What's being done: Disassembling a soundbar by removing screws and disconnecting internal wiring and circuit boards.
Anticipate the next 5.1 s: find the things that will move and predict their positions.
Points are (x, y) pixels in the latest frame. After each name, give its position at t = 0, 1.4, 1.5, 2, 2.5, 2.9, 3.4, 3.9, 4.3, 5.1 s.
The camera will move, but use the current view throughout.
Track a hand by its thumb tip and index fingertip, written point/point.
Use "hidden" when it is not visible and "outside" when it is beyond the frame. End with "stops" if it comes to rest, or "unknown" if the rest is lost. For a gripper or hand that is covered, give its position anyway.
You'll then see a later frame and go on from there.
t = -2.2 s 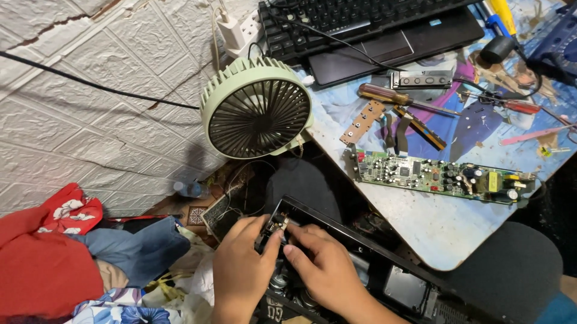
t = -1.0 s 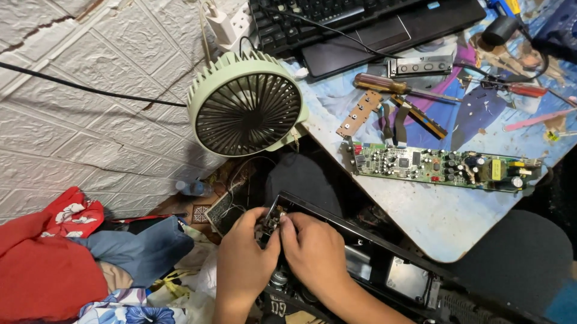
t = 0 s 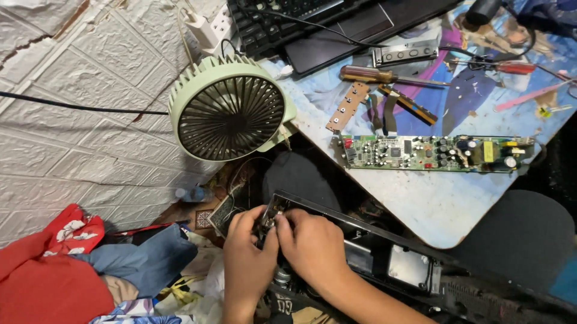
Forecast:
black soundbar housing: (379, 263) (346, 277) (347, 278) (350, 276) (344, 274) (330, 265) (330, 257) (334, 259) (334, 257) (357, 263)
small connector circuit board: (271, 220) (276, 220) (276, 219) (274, 219) (274, 221) (277, 221) (277, 217) (279, 216) (280, 214) (284, 212)
left hand: (272, 228)/(269, 207) (268, 234)/(275, 215) (269, 232)/(272, 214) (273, 230)/(272, 210) (277, 229)/(271, 213) (276, 227)/(271, 207) (286, 214)/(282, 213) (288, 221)/(276, 198) (290, 218)/(277, 194) (293, 228)/(287, 226)
right hand: (280, 219)/(285, 224) (275, 229)/(289, 230) (275, 229)/(290, 230) (276, 230)/(286, 227) (286, 212)/(303, 221) (297, 225)/(314, 222) (322, 231)/(316, 220) (333, 229)/(317, 224) (331, 237)/(322, 226) (419, 262)/(408, 251)

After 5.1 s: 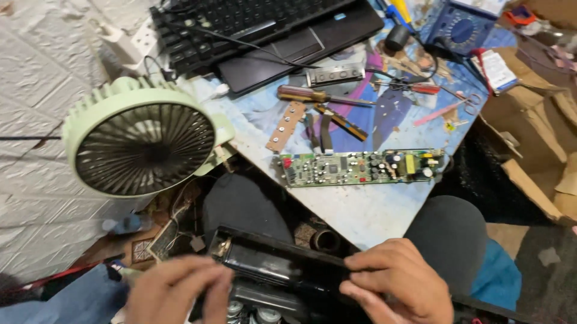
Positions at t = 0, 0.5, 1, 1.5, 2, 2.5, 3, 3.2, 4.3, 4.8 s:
black soundbar housing: (307, 283) (365, 287) (397, 280) stops
red-handled screwdriver: (417, 87) (417, 87) (417, 87) (420, 87) (451, 89) (476, 93) (472, 110) (462, 105) (477, 92) (515, 87)
left hand: (228, 269)/(222, 267) (373, 248)/(384, 234) (367, 149)/(354, 162) (349, 96)/(359, 107) (348, 91)/(352, 99) (371, 83)/(364, 96) (371, 82)/(365, 92) (350, 80)/(354, 91) (380, 101)/(378, 106) (408, 90)/(405, 102)
right hand: (355, 289)/(345, 279) (402, 271)/(391, 263) (439, 93)/(436, 82) (428, 86)/(425, 85) (462, 96)/(454, 89) (487, 100)/(482, 92) (480, 122)/(483, 105) (471, 115)/(466, 101) (477, 95)/(502, 65) (507, 94)/(546, 66)

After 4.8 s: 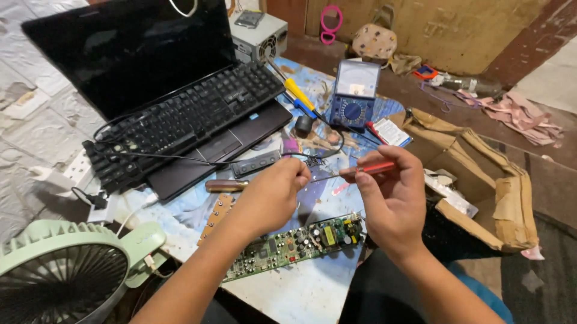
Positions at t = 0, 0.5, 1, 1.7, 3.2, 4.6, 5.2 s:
red-handled screwdriver: (363, 170) (349, 197) (294, 276) outside outside outside outside
left hand: (302, 176)/(305, 185) (286, 198)/(293, 208) (238, 276)/(248, 273) outside outside outside outside
right hand: (363, 174)/(379, 152) (355, 206)/(377, 168) (303, 275)/(316, 238) outside outside outside outside

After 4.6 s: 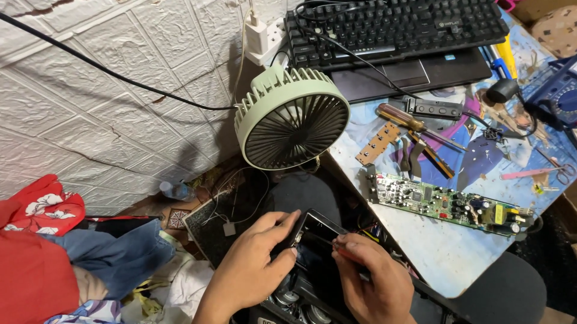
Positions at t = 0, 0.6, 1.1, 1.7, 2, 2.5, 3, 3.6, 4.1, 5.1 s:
black soundbar housing: (320, 279) (317, 280) (319, 279) (320, 278) (319, 277) (320, 278) (318, 278) (306, 282) (310, 280) (315, 278)
red-handled screwdriver: (338, 249) (327, 246) (332, 249) (331, 247) (332, 247) (330, 247) (329, 251) (324, 273) (329, 268) (326, 254)
right hand: (338, 260)/(349, 243) (332, 250)/(332, 238) (337, 257)/(341, 241) (336, 254)/(340, 240) (336, 254)/(340, 241) (334, 255)/(338, 240) (329, 259)/(335, 259) (311, 266)/(324, 288) (323, 266)/(333, 286) (322, 252)/(323, 269)

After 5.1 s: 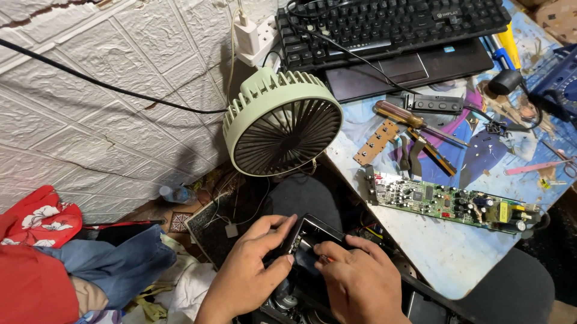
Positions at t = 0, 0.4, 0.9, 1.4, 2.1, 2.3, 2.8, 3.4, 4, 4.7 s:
right hand: (319, 257)/(320, 274) (319, 253)/(323, 273) (325, 255)/(332, 268) (318, 257)/(325, 278) (319, 257)/(325, 278) (316, 255)/(327, 277) (320, 256)/(328, 275) (322, 257)/(330, 273) (323, 256)/(329, 270) (323, 254)/(334, 258)

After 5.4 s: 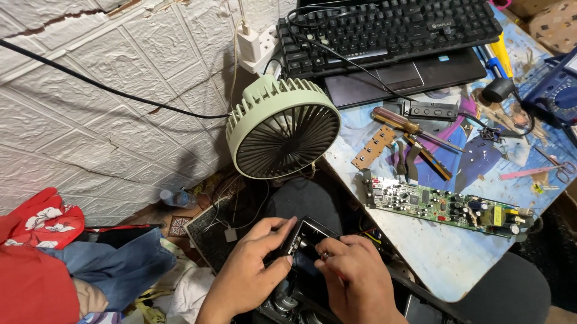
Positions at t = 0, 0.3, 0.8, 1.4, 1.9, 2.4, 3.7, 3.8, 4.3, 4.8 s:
black soundbar housing: (315, 285) (314, 287) (300, 289) (303, 289) (312, 287) stops
red-handled screwdriver: (325, 256) (322, 255) (312, 274) (314, 272) (318, 260) (318, 260) (321, 264) (319, 263) stops
right hand: (320, 258)/(330, 271) (332, 253)/(321, 263) (308, 270)/(311, 280) (310, 271)/(318, 279) (329, 257)/(316, 271) (326, 256)/(320, 273) (332, 262)/(319, 275) (321, 263)/(317, 281) (328, 259)/(318, 274) (327, 256)/(317, 273)

